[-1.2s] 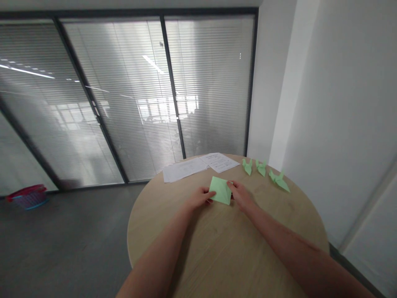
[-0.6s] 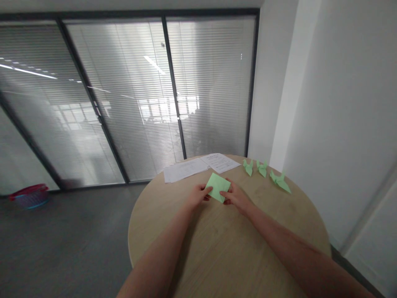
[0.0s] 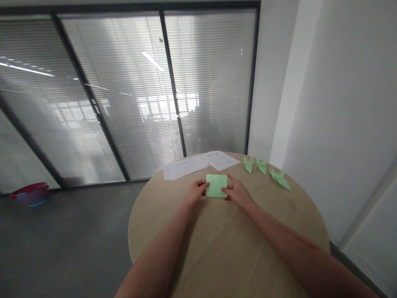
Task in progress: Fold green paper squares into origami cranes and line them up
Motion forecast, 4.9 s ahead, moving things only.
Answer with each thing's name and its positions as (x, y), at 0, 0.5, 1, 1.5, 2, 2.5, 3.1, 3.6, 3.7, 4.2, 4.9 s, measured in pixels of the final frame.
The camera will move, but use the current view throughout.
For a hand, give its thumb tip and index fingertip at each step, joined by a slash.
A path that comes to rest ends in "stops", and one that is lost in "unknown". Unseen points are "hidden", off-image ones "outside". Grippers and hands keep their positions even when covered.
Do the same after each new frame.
green folded origami paper: (216, 185) (216, 187) (216, 187) (215, 187) (215, 186) (215, 187) (216, 191) (218, 196) stops
left hand: (211, 183)/(209, 185) (208, 179)/(206, 184) (208, 180)/(206, 184) (209, 179)/(206, 183) (205, 178)/(203, 183) (205, 178)/(204, 182) (211, 184)/(211, 185) (218, 190)/(216, 195) (217, 189)/(215, 195) stops
right hand: (222, 189)/(227, 174) (222, 191)/(222, 177) (222, 191)/(221, 179) (222, 191)/(219, 182) (222, 190)/(219, 182) (222, 191)/(219, 182) (222, 188)/(218, 182) stops

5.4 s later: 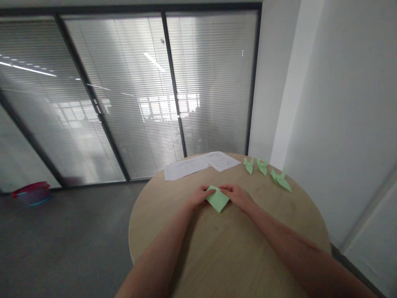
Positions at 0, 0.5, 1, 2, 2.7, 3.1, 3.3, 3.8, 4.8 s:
right hand: (220, 190)/(217, 190) (220, 187)/(218, 186) (222, 186)/(218, 188) (224, 186)/(221, 178) (220, 192)/(216, 188) (221, 190)/(216, 188) (222, 189)/(218, 180) stops

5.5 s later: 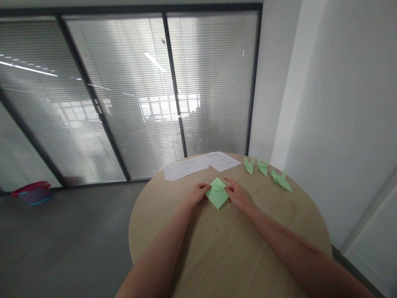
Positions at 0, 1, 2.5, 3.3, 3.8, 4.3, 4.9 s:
left hand: (214, 185)/(211, 190) (214, 187)/(207, 187) (217, 187)/(213, 189) (216, 186)/(213, 182) stops
right hand: (225, 187)/(223, 178) (224, 188)/(222, 178) (222, 189)/(220, 186) (218, 195)/(218, 188) (221, 190)/(224, 174) (221, 191)/(222, 191) (224, 188)/(219, 188)

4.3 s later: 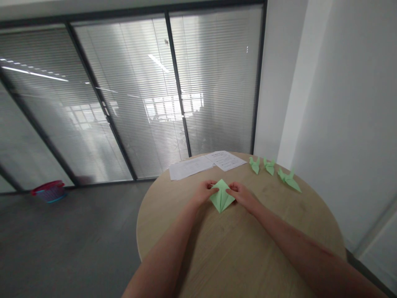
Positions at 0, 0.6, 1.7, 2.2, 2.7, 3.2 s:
left hand: (220, 190)/(219, 186) (219, 185)/(220, 184) (223, 188)/(215, 194) (220, 186)/(216, 191) (216, 186)/(214, 191) (218, 185)/(217, 187)

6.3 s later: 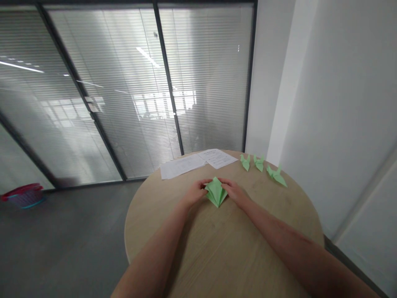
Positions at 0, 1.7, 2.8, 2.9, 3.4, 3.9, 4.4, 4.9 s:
green folded origami paper: (216, 192) (214, 190) (213, 198) (215, 196) (215, 200) (217, 196) (219, 191) (223, 185)
right hand: (220, 185)/(214, 180) (220, 183)/(215, 180) (213, 191)/(212, 186) (215, 190)/(213, 186) (215, 189)/(213, 189) (216, 187)/(215, 186) (220, 182)/(218, 183) (226, 178)/(223, 175)

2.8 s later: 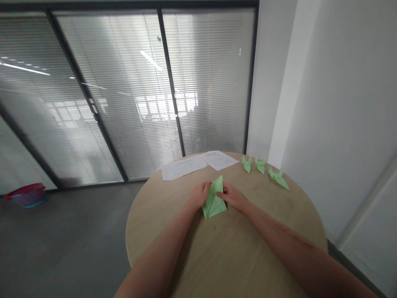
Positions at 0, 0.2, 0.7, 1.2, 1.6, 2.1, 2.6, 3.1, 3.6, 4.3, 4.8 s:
green folded origami paper: (215, 199) (216, 197) (216, 201) (218, 198) (220, 192) (224, 187) (228, 184) (227, 184) (220, 182) (220, 186) (218, 188)
left hand: (210, 181)/(213, 189) (209, 181)/(214, 188) (215, 188)/(212, 198) (218, 194)/(212, 199) (218, 194)/(214, 199) (219, 203)/(215, 206) (212, 193)/(213, 196) (220, 195)/(226, 188) unknown
right hand: (215, 192)/(213, 187) (216, 191)/(214, 188) (216, 190)/(214, 191) (218, 189)/(216, 187) (221, 184)/(219, 184) (228, 179)/(225, 176) (232, 177)/(230, 173) (227, 178)/(226, 177) (224, 181)/(221, 181) (219, 186)/(218, 183) (218, 188)/(218, 184)

